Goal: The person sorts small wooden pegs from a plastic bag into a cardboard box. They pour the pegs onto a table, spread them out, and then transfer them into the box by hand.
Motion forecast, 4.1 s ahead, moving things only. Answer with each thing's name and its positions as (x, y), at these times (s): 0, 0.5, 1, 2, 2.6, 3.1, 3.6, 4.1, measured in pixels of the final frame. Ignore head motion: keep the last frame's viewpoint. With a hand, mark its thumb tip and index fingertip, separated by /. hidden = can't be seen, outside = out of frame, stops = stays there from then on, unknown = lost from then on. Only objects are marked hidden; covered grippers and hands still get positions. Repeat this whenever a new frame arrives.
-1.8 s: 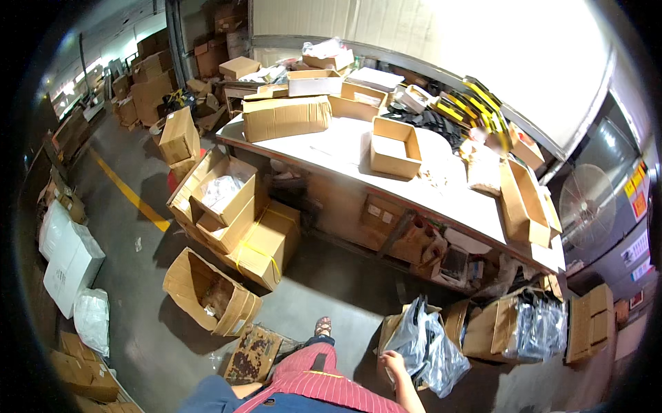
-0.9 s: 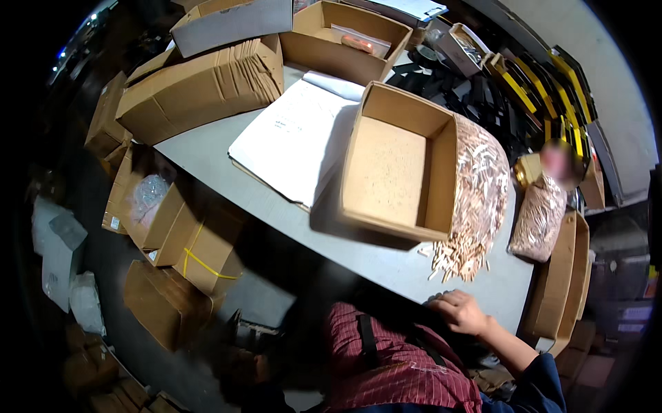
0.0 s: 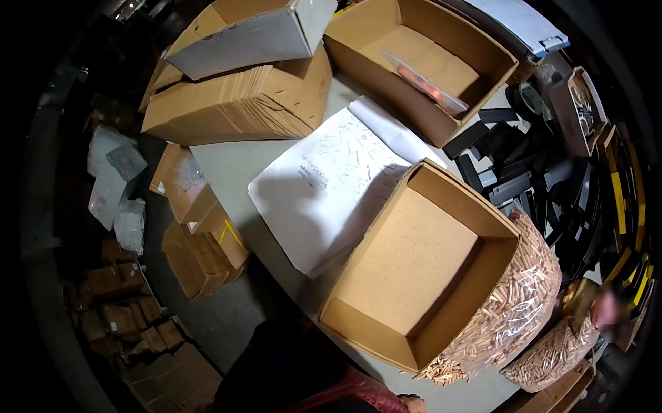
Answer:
shallow open cardboard box: (417, 268) (417, 268) (417, 268) (417, 268) (417, 268) (417, 268) (417, 268) (361, 334)
left hand: (307, 326)/(299, 322) (309, 320)/(301, 316) (304, 311)/(297, 307) (304, 310)/(297, 305) (308, 300)/(303, 295) (315, 280)/(310, 274) (322, 245)/(320, 238) (280, 246)/(286, 240)
right hand: (409, 394)/(406, 389) (414, 385)/(412, 380) (425, 373)/(422, 368) (427, 352)/(425, 349) (427, 347)/(425, 344) (423, 358)/(422, 356) (392, 357)/(431, 346) (365, 399)/(374, 401)

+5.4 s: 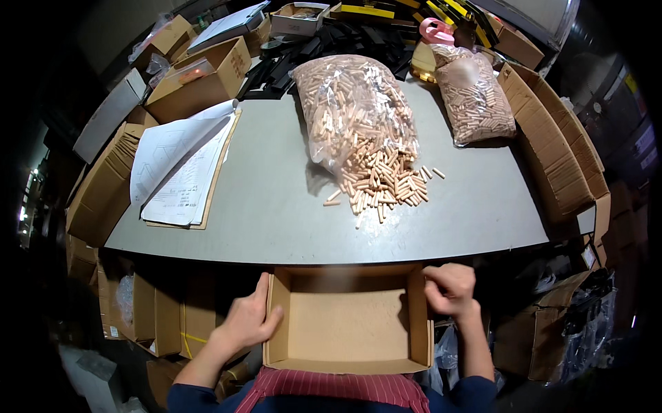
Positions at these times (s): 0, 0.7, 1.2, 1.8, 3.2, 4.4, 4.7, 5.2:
shallow open cardboard box: (348, 318) (329, 305) stops
large open plastic bag of pegs: (352, 112) (354, 99) (352, 98) (342, 85) stops
left hand: (276, 311)/(272, 283) (367, 166)/(344, 142) (308, 128)/(305, 121) (310, 135)/(298, 123) (347, 232)/(334, 171) (323, 253)/(310, 189) (324, 250)/(307, 187) (303, 233)/(298, 220)
right hand: (432, 278)/(428, 276) (368, 194)/(399, 146) (331, 158)/(357, 119) (344, 153)/(361, 119) (380, 199)/(390, 152) (376, 214)/(372, 193) (366, 206)/(363, 195) (313, 230)/(307, 218)

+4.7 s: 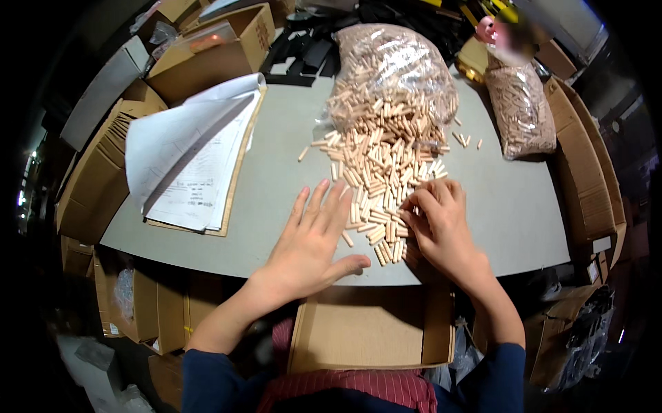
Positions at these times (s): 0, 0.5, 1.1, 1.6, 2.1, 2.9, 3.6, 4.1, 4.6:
stainless steel bowl: hidden hidden hidden hidden hidden hidden (550, 46) outside (191, 172)
small wooden peg: hidden (345, 234) (346, 233) hidden hidden hidden hidden hidden (275, 269)
left hand: (363, 265)/(347, 191) (345, 248)/(342, 236) (339, 240)/(336, 236) (314, 240)/(312, 239) (322, 247)/(321, 244) (324, 258)/(323, 253) (324, 246)/(320, 239) (216, 178)/(210, 174) (263, 278)/(256, 276)
right hand: (412, 218)/(411, 206) (359, 248)/(356, 235) (353, 244)/(352, 231) (469, 154)/(463, 142) (559, 125)/(560, 104) (525, 75)/(525, 78) (579, 54)/(576, 53) unknown

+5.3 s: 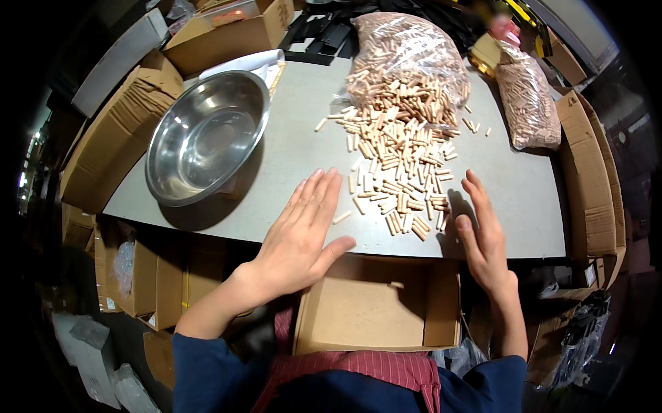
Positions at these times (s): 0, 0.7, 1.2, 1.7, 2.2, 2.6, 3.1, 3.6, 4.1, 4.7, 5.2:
small wooden peg: (396, 284) hidden hidden (401, 276) (400, 276) (354, 243) (204, 133) (230, 145) stops
small wooden peg: hidden hidden hidden hidden hidden hidden hidden hidden (372, 191) (371, 204) (375, 198)
left hand: (342, 241)/(338, 180) (393, 296)/(391, 289) (382, 287)/(378, 282) (380, 287)/(380, 280) (379, 287)/(386, 277) (362, 290)/(369, 281) (229, 165)/(240, 142) (367, 254)/(367, 180) (359, 195)/(362, 192) (357, 203)/(364, 195) (362, 197)/(369, 193)
right hand: (462, 218)/(465, 182) (459, 232)/(456, 221) (461, 238)/(459, 230) (462, 235)/(459, 227) (463, 231)/(459, 222) (434, 248)/(421, 224) (436, 231)/(428, 206) (456, 231)/(449, 213) (450, 232)/(445, 219) stops

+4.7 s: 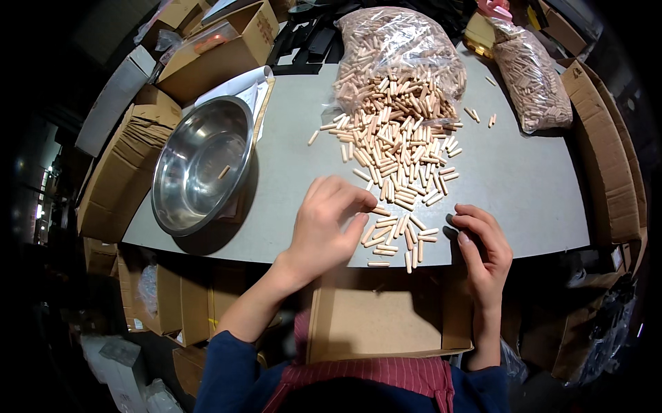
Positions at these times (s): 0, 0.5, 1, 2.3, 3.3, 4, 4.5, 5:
small wooden peg: (380, 211) (383, 204) (372, 205) (230, 152) stops
left hand: (360, 214)/(366, 205) (365, 207)/(371, 202) (361, 207)/(368, 200) (364, 249)/(347, 186) (319, 332)/(306, 285) (309, 327)/(303, 282) (318, 295)/(314, 279) (316, 286)/(316, 279)
right hand: (463, 237)/(457, 221) (463, 239)/(457, 225) (462, 240)/(456, 228) (461, 238)/(460, 216) (460, 321)/(464, 276) (452, 332)/(462, 279) (455, 306)/(454, 275) (465, 296)/(462, 269)

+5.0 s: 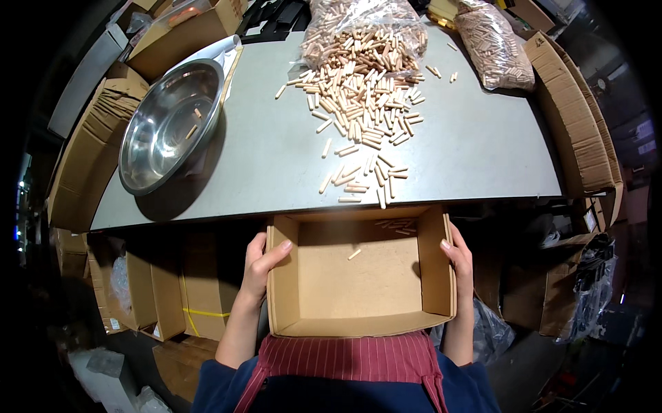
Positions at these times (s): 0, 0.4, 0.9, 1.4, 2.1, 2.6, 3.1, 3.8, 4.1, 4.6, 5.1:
small wooden peg: hidden hidden hidden hidden hidden hidden hidden (380, 232) (207, 137) (176, 133) (176, 133)
left hand: (287, 244)/(286, 241) (262, 231)/(263, 247) (299, 184)/(318, 157) (322, 202)/(350, 179) (337, 245)/(331, 163) (317, 233)/(287, 134) (321, 236)/(301, 132) (374, 239)/(361, 199) (197, 145)/(197, 143) (327, 176)/(310, 118) (332, 173)/(330, 122)
right hand: (442, 244)/(434, 220) (450, 235)/(451, 224) (430, 186)/(416, 163) (417, 195)/(397, 184) (407, 205)/(409, 150) (446, 176)/(423, 134) (440, 166)/(427, 124) (399, 228)/(391, 207) (438, 175)/(429, 156) (425, 179)/(398, 143) (442, 155)/(431, 124)

